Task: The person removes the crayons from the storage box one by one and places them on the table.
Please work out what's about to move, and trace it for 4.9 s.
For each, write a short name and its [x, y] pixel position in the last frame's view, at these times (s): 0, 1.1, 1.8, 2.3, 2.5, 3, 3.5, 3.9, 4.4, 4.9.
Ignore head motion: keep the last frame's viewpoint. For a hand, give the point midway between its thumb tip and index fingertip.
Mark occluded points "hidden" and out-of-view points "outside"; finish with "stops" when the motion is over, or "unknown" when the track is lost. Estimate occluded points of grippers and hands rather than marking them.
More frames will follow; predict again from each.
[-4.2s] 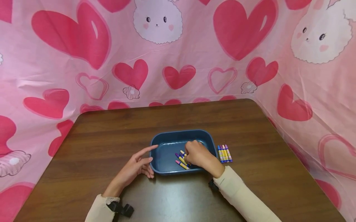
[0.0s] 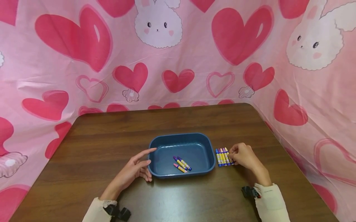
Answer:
right hand: [230, 157] [231, 157] [230, 158] [230, 156] [228, 152] [206, 145] [187, 149] [184, 161] [185, 165] [185, 165]

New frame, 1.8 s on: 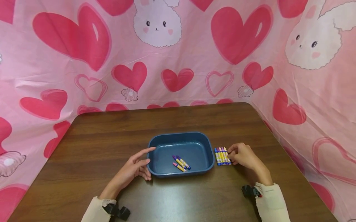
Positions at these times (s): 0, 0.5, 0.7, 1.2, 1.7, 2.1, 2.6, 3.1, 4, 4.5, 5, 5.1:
blue-tipped crayon: [184, 162] [184, 162] [184, 162] [184, 162] [184, 162] [184, 162] [183, 161] [183, 160] [185, 154] [189, 151] [197, 152] [199, 152]
right hand: [229, 157] [229, 155] [227, 151] [206, 144] [187, 148] [183, 160] [184, 164] [184, 164] [183, 157] [188, 153] [197, 153] [199, 153]

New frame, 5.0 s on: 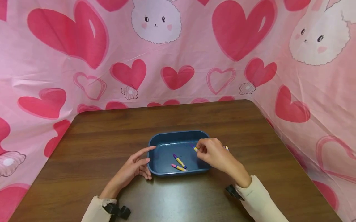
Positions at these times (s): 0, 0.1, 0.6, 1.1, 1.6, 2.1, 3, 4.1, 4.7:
blue-tipped crayon: [198, 151] [199, 151] [209, 147] [223, 147] [229, 150] [232, 155] stops
right hand: [197, 153] [199, 153] [211, 151] [224, 149] [231, 152] [234, 156] [233, 156] [230, 149] [214, 145]

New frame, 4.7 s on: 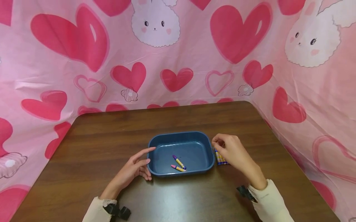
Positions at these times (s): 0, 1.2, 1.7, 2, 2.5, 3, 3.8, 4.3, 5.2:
purple-tipped crayon: [179, 162] [179, 162] [179, 162] [179, 162] [179, 162] [181, 160] [187, 150] [202, 141] [222, 143]
right hand: [213, 145] [177, 160] [178, 165] [178, 165] [179, 165] [180, 162] [185, 152] [203, 143] [223, 145]

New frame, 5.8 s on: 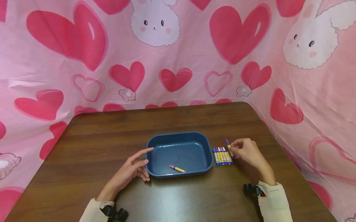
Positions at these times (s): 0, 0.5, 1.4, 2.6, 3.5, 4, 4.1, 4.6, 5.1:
purple-tipped crayon: [230, 149] [231, 153] [232, 156] hidden [232, 156] stops
pink-tipped crayon: [178, 169] [178, 169] [178, 169] [178, 169] [178, 169] [178, 168] [178, 168] [180, 161] [183, 154]
right hand: [232, 150] [232, 155] [233, 157] [212, 144] [176, 163] [178, 171] [178, 171] [180, 165] [184, 158]

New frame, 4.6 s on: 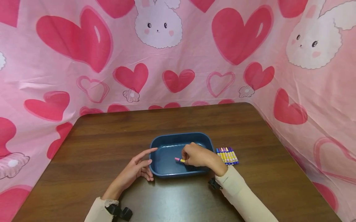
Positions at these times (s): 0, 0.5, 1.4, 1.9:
pink-tipped crayon: [183, 161] [186, 154] [219, 144] [234, 147]
right hand: [183, 165] [187, 158] [221, 147] [236, 149]

